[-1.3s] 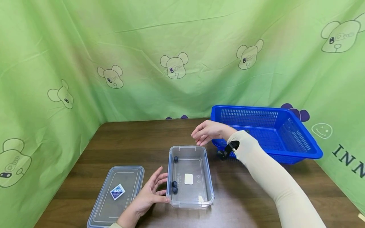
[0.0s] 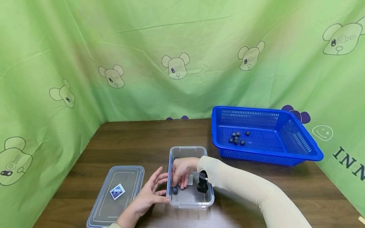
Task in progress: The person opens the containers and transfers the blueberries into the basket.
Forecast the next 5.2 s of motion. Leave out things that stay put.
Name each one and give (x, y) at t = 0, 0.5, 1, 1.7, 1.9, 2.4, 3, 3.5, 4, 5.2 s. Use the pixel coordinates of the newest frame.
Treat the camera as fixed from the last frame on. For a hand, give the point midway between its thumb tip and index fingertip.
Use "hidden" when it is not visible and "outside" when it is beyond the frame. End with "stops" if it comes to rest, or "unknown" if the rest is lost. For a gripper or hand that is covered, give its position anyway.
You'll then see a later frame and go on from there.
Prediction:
dark blueberry: (175, 185) (176, 182) (182, 162) (205, 133) (212, 128) (235, 122) (240, 127) (242, 135) hidden hidden
right hand: (184, 185) (187, 179) (191, 162) (214, 131) (221, 128) (243, 122) (249, 127) (250, 135) (249, 133) (204, 144)

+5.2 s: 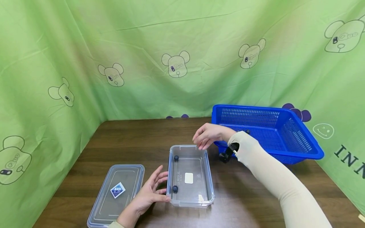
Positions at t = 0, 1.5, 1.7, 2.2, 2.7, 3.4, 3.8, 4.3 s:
dark blueberry: (175, 189) (176, 189) (178, 187) (182, 168) (197, 142) (226, 122) (231, 129) hidden
right hand: (204, 143) (186, 189) (187, 184) (192, 167) (206, 141) (235, 123) (240, 128) (240, 130)

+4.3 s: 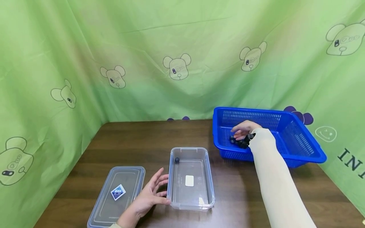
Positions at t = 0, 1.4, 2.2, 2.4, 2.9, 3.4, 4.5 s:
dark blueberry: (177, 160) (177, 160) (176, 164) (176, 166) (177, 168) (180, 159) (226, 126)
right hand: (241, 133) (194, 148) (185, 166) (185, 168) (187, 168) (189, 160) (235, 126)

